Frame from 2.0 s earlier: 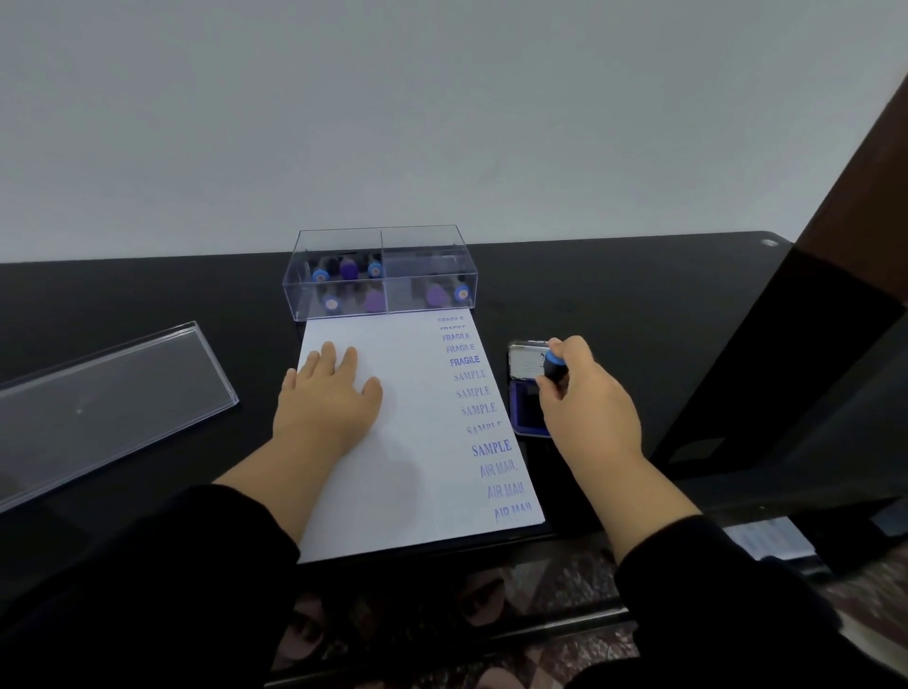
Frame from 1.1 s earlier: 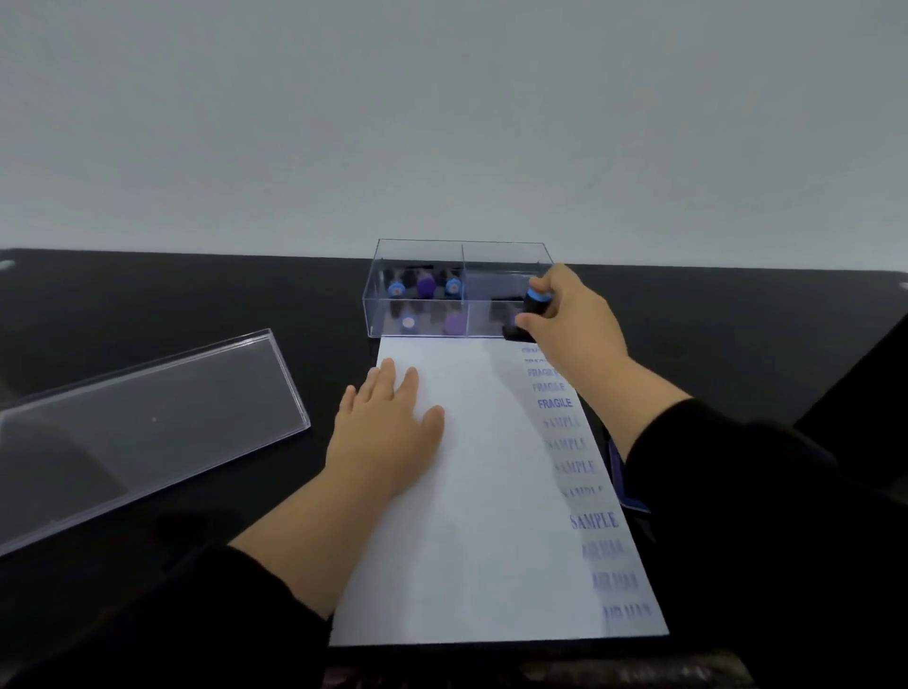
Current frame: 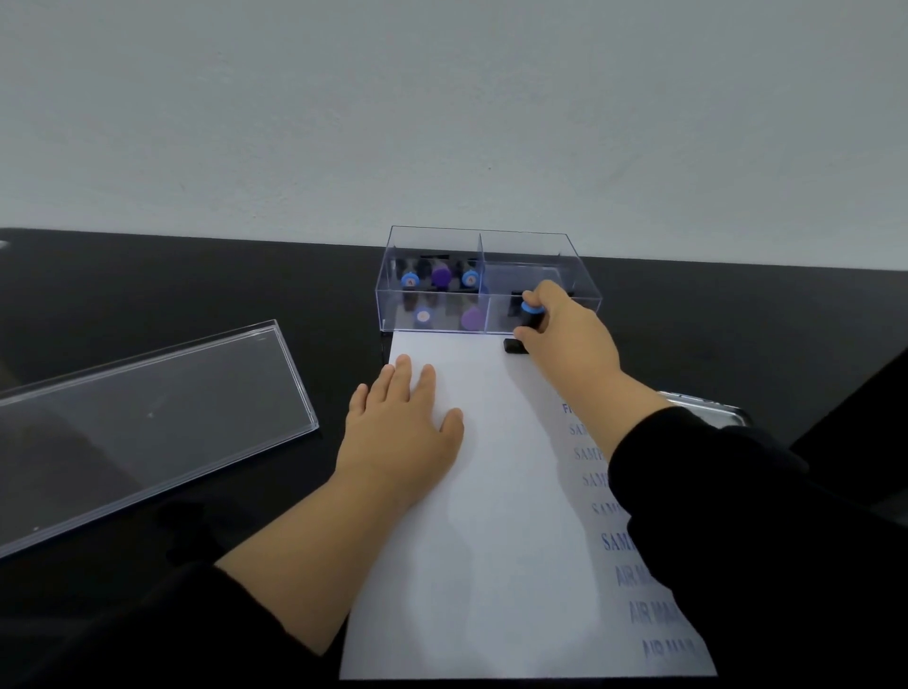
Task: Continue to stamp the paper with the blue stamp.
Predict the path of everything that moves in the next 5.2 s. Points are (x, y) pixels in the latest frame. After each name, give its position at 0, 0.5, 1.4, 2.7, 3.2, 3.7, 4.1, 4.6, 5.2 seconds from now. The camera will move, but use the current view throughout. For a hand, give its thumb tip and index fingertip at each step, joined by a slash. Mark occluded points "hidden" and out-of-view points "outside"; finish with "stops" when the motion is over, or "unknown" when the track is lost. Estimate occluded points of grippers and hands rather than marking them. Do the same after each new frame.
black stamp with blue cap: (529, 324) (529, 324) (570, 312) (599, 323) (666, 347) (749, 436) (733, 463) stops
left hand: (450, 400)/(427, 352) (450, 399)/(427, 351) (449, 399)/(425, 352) (449, 401)/(426, 352) (455, 405)/(439, 364) (493, 438)/(478, 386) (493, 441)/(478, 388) (488, 441)/(464, 387) (488, 440)/(465, 388)
right hand: (522, 323)/(526, 299) (524, 324)/(526, 298) (559, 303)/(580, 282) (590, 315)/(622, 286) (653, 340)/(681, 303) (728, 431)/(746, 400) (725, 462)/(726, 430) stops

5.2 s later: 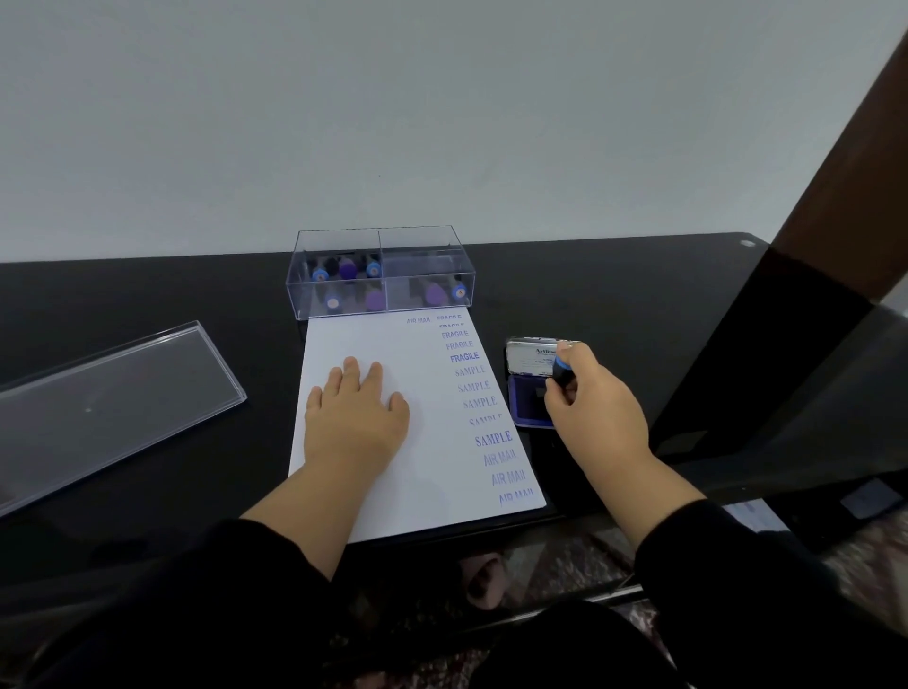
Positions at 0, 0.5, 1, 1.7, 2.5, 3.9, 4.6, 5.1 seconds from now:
black stamp with blue cap: (563, 375) (562, 355) (441, 286) (424, 304) stops
left hand: (390, 389)/(370, 354) (366, 375)/(373, 350) (353, 372)/(334, 338) stops
right hand: (554, 377)/(556, 352) (553, 356)/(559, 331) (432, 285)/(438, 264) (417, 303)/(420, 282) stops

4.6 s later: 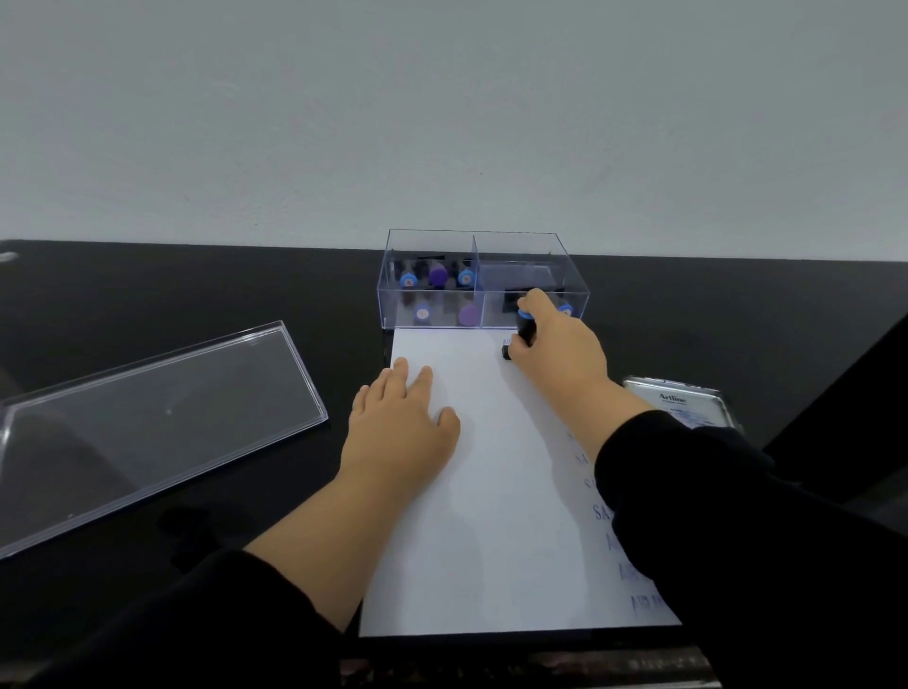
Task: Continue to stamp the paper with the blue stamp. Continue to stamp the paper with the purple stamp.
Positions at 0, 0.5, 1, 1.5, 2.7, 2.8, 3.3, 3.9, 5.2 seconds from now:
black stamp with blue cap: (525, 331) (525, 332) (526, 332) (560, 301) (587, 318) (587, 318) (585, 262) (516, 273) (506, 305)
left hand: (443, 398)/(424, 355) (443, 397)/(424, 354) (443, 398)/(424, 354) (443, 397)/(424, 352) (443, 398)/(424, 355) (444, 399)/(425, 356) (443, 301)/(433, 260) (427, 269)/(422, 248) (427, 272)/(422, 247)
right hand: (520, 328)/(522, 306) (520, 328)/(522, 306) (523, 328)/(523, 305) (547, 295)/(567, 277) (574, 309)/(605, 285) (573, 307)/(604, 284) (573, 260)/(602, 234) (520, 247)/(507, 255) (500, 306)/(490, 304)

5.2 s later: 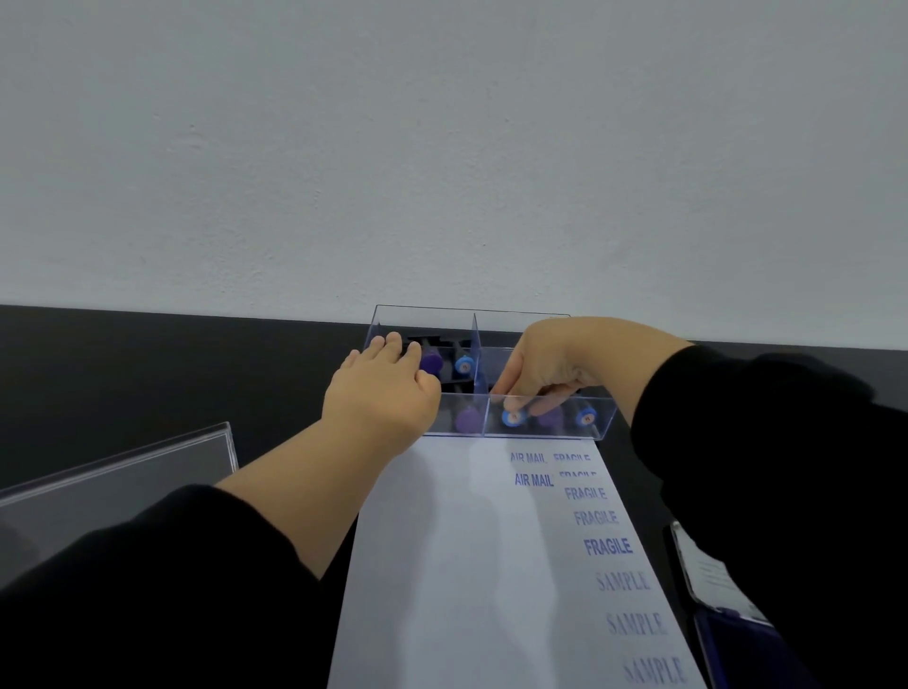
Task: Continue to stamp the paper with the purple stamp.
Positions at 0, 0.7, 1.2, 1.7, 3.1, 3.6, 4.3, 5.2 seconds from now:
black stamp with blue cap: (464, 361) (464, 361) (464, 361) (462, 356) (845, 584) (886, 649) (841, 662) (831, 613)
left hand: (418, 364)/(413, 330) (424, 366)/(414, 323) (417, 358)/(408, 324) (415, 356)/(401, 321) (534, 650)/(492, 544) (511, 637)/(482, 545) (505, 634)/(472, 540) (487, 621)/(453, 530)
right hand: (507, 410)/(494, 406) (482, 304)/(467, 303) (457, 330)/(444, 340) (448, 338)/(449, 349) (811, 554)/(778, 546) (846, 613)/(830, 535) (787, 616)/(831, 626) (784, 594)/(815, 558)

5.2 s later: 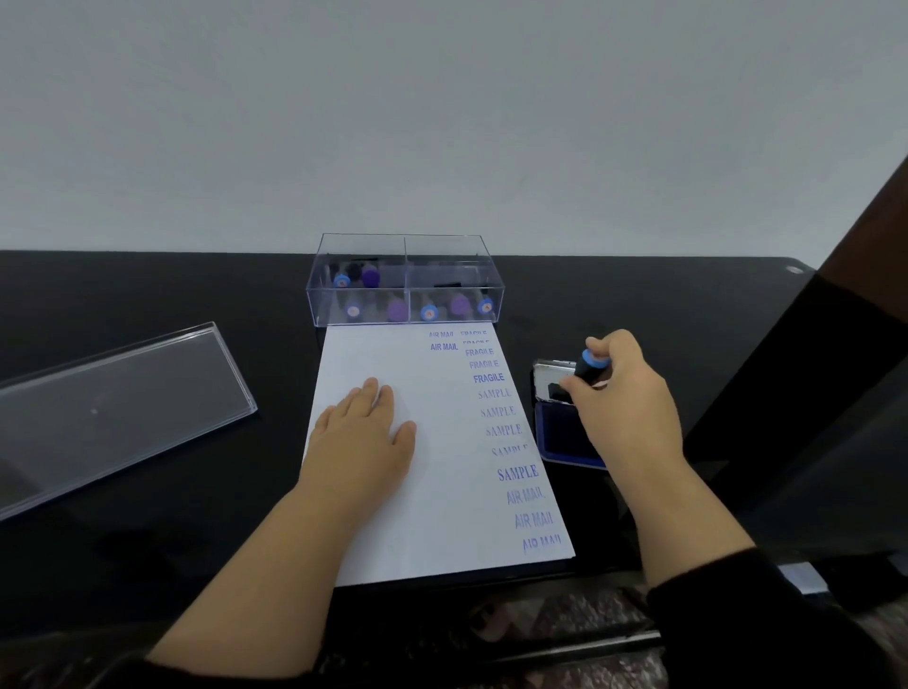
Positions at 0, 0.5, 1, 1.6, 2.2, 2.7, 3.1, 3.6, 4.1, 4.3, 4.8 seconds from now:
black stamp with blue cap: (585, 374) (470, 321) (450, 325) (446, 336) (447, 335) (508, 331) (548, 352) (542, 348) (553, 356) (552, 357) (575, 360)
right hand: (570, 374)/(586, 352) (456, 323)/(469, 303) (439, 327)/(449, 304) (440, 337)/(442, 310) (438, 337)/(444, 311) (497, 317)/(530, 297) (538, 337)/(573, 313) (525, 335)/(559, 309) (537, 345)/(569, 319) (537, 345)/(567, 320) (559, 354)/(582, 327)

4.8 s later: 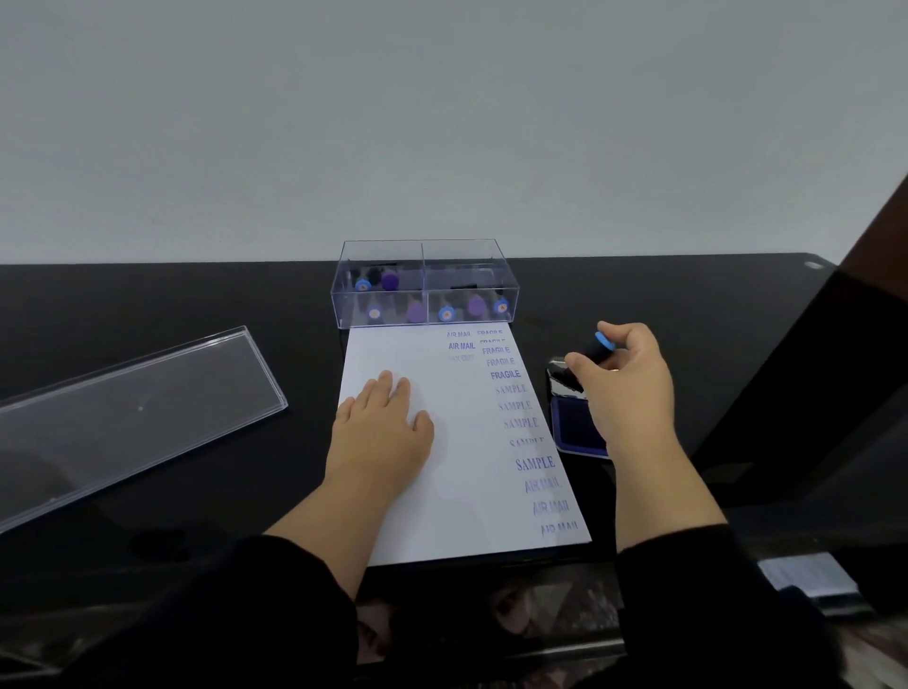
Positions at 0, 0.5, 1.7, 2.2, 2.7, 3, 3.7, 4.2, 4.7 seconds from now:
black stamp with blue cap: (590, 355) (626, 389) (611, 401) (581, 364) (486, 324) (476, 340) (468, 347) (469, 347) (496, 312)
right hand: (574, 349)/(597, 323) (609, 389)/(621, 370) (606, 399)/(607, 377) (576, 362)/(580, 340) (476, 325)/(480, 303) (466, 342)/(470, 318) (459, 347)/(464, 323) (461, 347)/(464, 323) (480, 310)/(491, 281)

